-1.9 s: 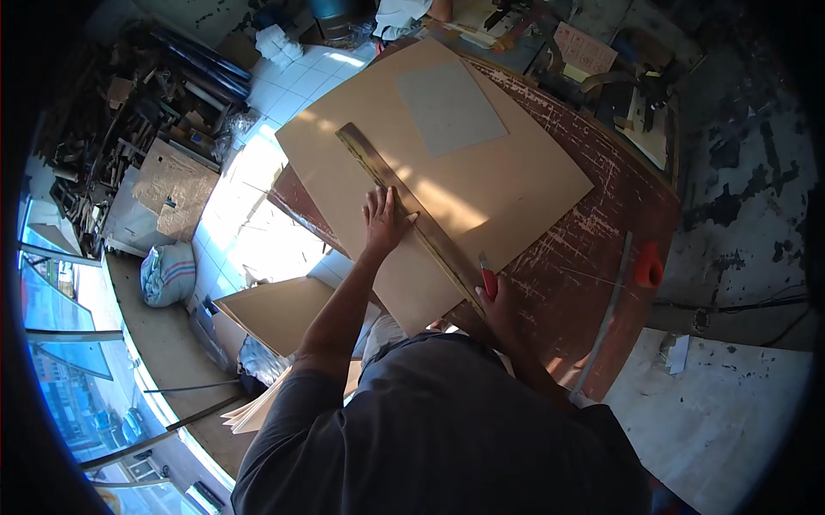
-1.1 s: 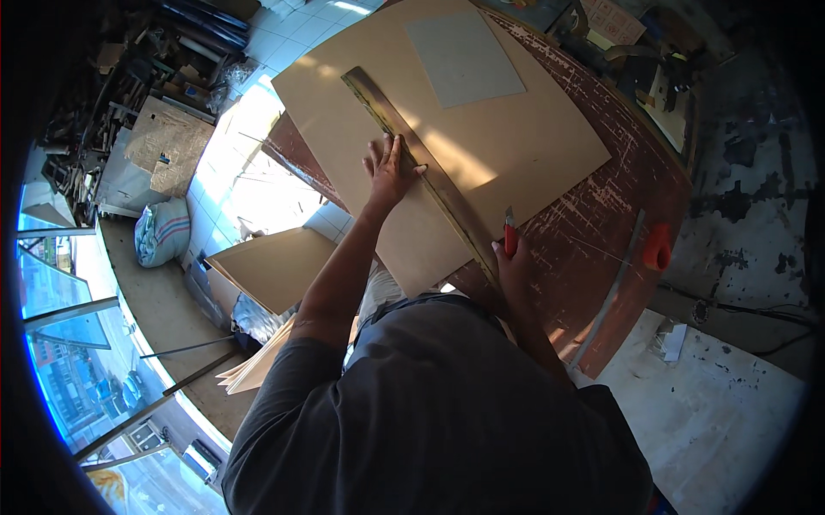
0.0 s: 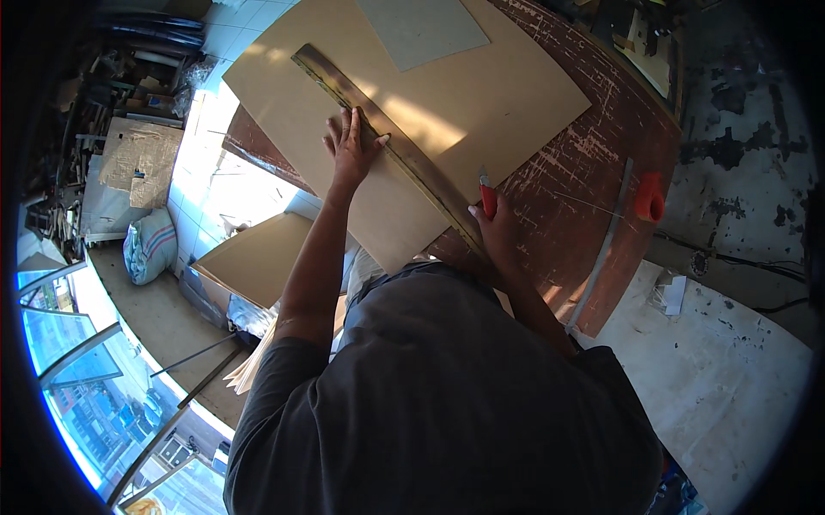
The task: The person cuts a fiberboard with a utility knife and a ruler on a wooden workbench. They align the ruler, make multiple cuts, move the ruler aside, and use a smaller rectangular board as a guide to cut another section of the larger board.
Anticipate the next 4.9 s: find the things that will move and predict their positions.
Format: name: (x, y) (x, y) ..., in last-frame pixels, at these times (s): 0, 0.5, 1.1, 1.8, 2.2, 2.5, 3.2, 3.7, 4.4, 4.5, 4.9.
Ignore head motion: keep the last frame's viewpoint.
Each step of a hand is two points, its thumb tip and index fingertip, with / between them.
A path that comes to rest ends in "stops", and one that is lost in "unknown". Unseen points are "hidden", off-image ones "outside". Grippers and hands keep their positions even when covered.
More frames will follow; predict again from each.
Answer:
red utility knife: (487, 198) (483, 199) (489, 198) (490, 196) (487, 194) (485, 195) (408, 116) (390, 110) (445, 170) (467, 195) (474, 177)
right hand: (471, 206)/(489, 200) (470, 208)/(486, 202) (472, 208)/(491, 202) (473, 207)/(490, 199) (473, 208)/(489, 202) (471, 207)/(489, 202) (402, 122)/(417, 121) (382, 115)/(398, 121) (440, 177)/(457, 179) (462, 202)/(477, 203) (468, 181)/(484, 187)

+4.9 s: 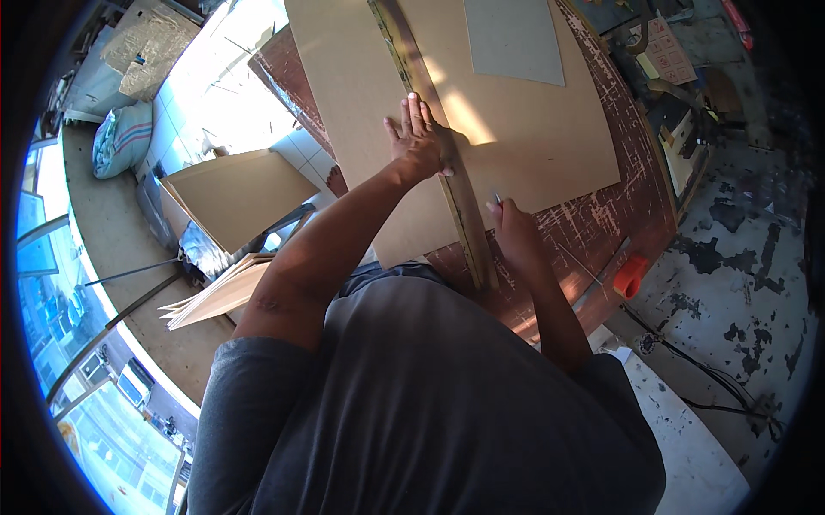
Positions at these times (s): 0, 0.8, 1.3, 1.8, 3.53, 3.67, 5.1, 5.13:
red utility knife: (499, 203) (444, 90) (455, 126) (491, 242) (465, 149) (474, 181) (488, 238) (491, 239)
left hand: (449, 173)/(421, 103) (451, 174)/(425, 105) (447, 172)/(422, 103) (449, 173)/(424, 102) (452, 172)/(425, 101) (450, 173)/(424, 102) (366, 185)/(358, 194) (369, 189)/(361, 198)
right hand: (493, 205)/(502, 215) (436, 95)/(446, 103) (449, 133)/(458, 141) (486, 246)/(498, 250) (456, 149)/(469, 156) (469, 189)/(482, 195) (471, 251)/(493, 241) (475, 249)/(495, 241)

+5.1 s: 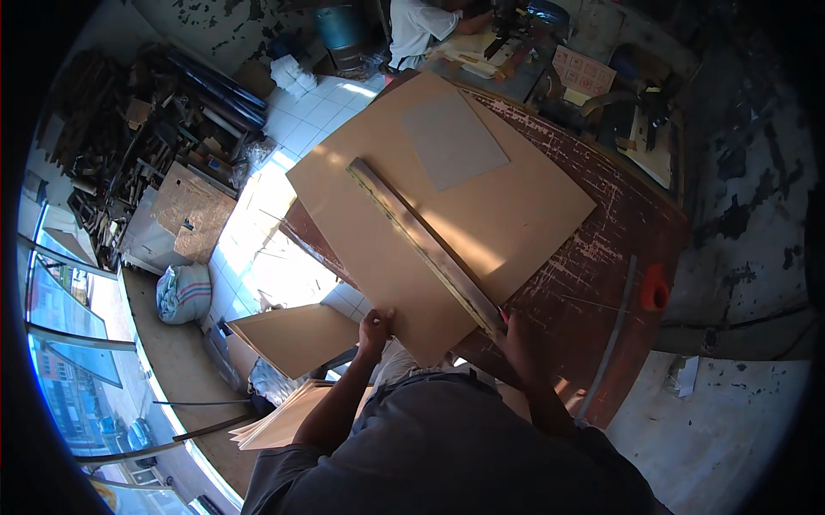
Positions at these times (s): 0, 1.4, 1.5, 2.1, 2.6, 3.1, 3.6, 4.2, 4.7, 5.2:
long brass-colored ruler: (429, 246) (390, 229) (392, 225) (391, 217) (390, 221) (385, 217) (392, 218) (398, 226) (387, 214) (405, 226)
red utility knife: (504, 317) (481, 277) (486, 278) (495, 285) (498, 291) (474, 295) (471, 296) (482, 297) (485, 301) (488, 302)
left hand: (390, 308)/(388, 317) (336, 195)/(328, 190) (339, 182)/(326, 169) (346, 177)/(333, 163) (345, 179)/(333, 166) (343, 177)/(331, 164) (340, 176)/(329, 163) unknown
right hand: (493, 330)/(509, 317) (465, 280)/(482, 283) (468, 281)/(487, 288) (475, 283)/(495, 287) (479, 289)/(498, 289) (463, 298)/(478, 279) (467, 299)/(475, 280) (476, 294)/(480, 281) (481, 296)/(485, 283) (483, 297)/(487, 285)

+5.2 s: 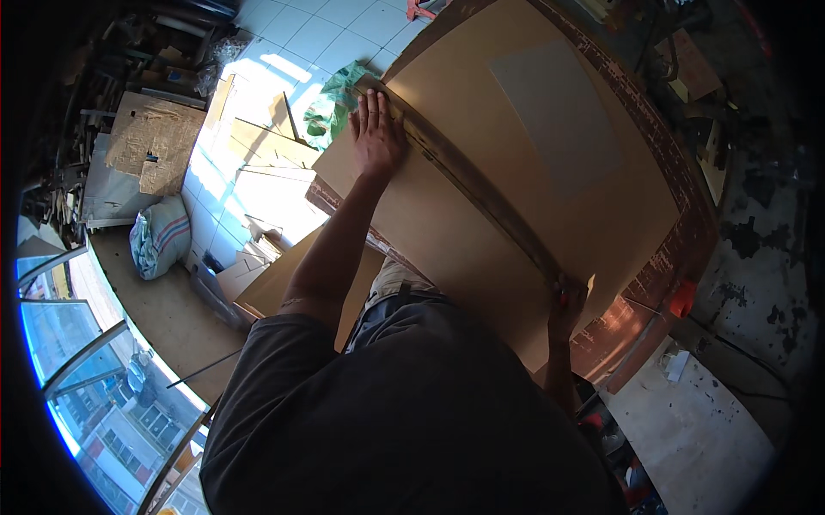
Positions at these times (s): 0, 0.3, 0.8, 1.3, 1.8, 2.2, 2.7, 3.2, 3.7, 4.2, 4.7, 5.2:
long brass-colored ruler: (468, 179) (470, 183) (475, 190) (483, 194) (480, 186) (479, 185) (477, 184) (480, 192) (478, 191) (480, 186) (477, 184) (483, 191)
red utility knife: (562, 292) (557, 286) (555, 282) (550, 222) (405, 86) (399, 85) (432, 114) (528, 216) (569, 248) (400, 77) (394, 82) (504, 184)
right hand: (557, 285)/(564, 274) (556, 283)/(562, 271) (551, 284)/(558, 268) (546, 230)/(551, 226) (410, 93)/(421, 94) (409, 91)/(414, 93) (445, 122)/(449, 120) (537, 229)/(543, 224) (575, 259)/(582, 252) (407, 87)/(416, 83) (410, 94)/(414, 92) (510, 194)/(516, 187)

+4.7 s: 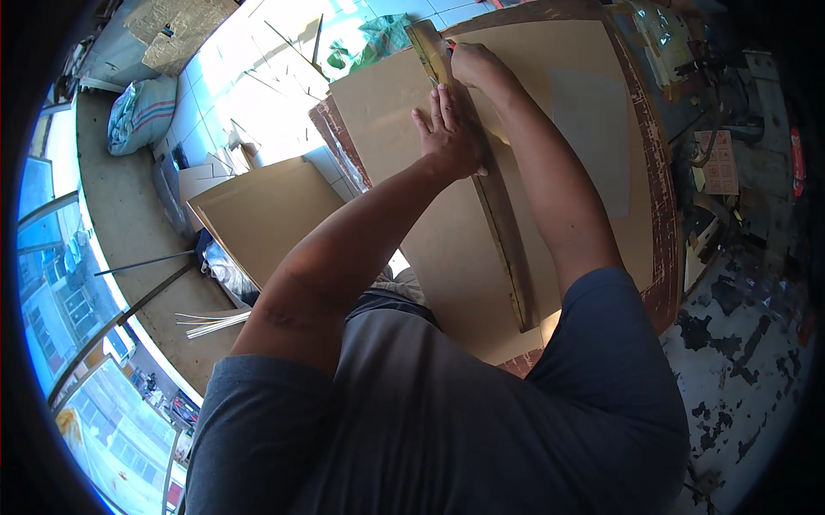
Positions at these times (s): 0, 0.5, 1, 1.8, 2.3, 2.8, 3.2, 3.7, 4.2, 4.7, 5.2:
long brass-colored ruler: (485, 176) (487, 185) (487, 182) (484, 175) (486, 176) (487, 178) (488, 182) (485, 188) (489, 193) stops
red utility knife: (450, 46) (509, 187) (539, 280) (451, 44) (465, 78) (516, 190) (547, 287) (603, 330) (603, 336) (593, 343) (593, 343)
long brown fiberboard strip: hidden hidden hidden hidden hidden hidden hidden (446, 219) (452, 230) (455, 245) (458, 245)
right hand: (460, 64)/(463, 65) (511, 199)/(519, 196) (543, 283)/(550, 277) (457, 56)/(463, 60) (476, 95)/(481, 96) (520, 205)/(530, 203) (551, 297)/(561, 296) (596, 330)/(609, 334) (579, 333)/(592, 339) (486, 330)/(502, 316) (483, 330)/(497, 316)

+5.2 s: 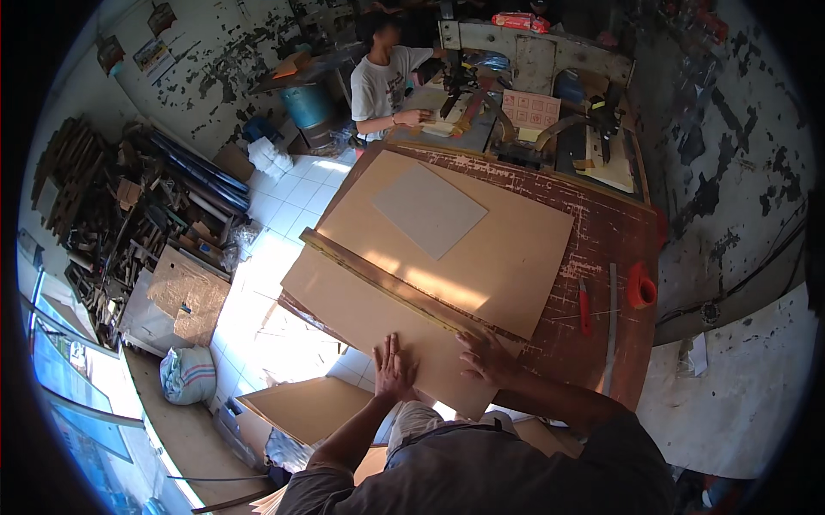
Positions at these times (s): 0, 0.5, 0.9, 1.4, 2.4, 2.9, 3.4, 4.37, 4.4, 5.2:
long brass-colored ruler: (397, 288) (399, 292) (394, 289) (387, 287) (370, 281) (394, 265) (414, 252) (384, 253) stops
long brown fiberboard strip: (393, 327) (390, 327) (386, 324) (386, 323) (387, 327) (378, 323) (336, 301) (427, 308) (425, 315) (480, 491)
left hand: (416, 365)/(400, 344) (417, 362)/(398, 339) (417, 361)/(403, 342) (416, 359)/(398, 338) (387, 358)/(390, 365) (379, 358)/(384, 357) (324, 345)/(326, 337) (259, 267)/(270, 255) (265, 266)/(276, 255) (416, 318)/(428, 328)
right hand: (464, 375)/(463, 356) (463, 376)/(463, 358) (462, 380)/(461, 359) (454, 368)/(454, 350) (442, 314)/(449, 308) (462, 297)/(477, 297) (482, 281)/(493, 279) (602, 368)/(600, 354) (609, 378)/(606, 364) unknown

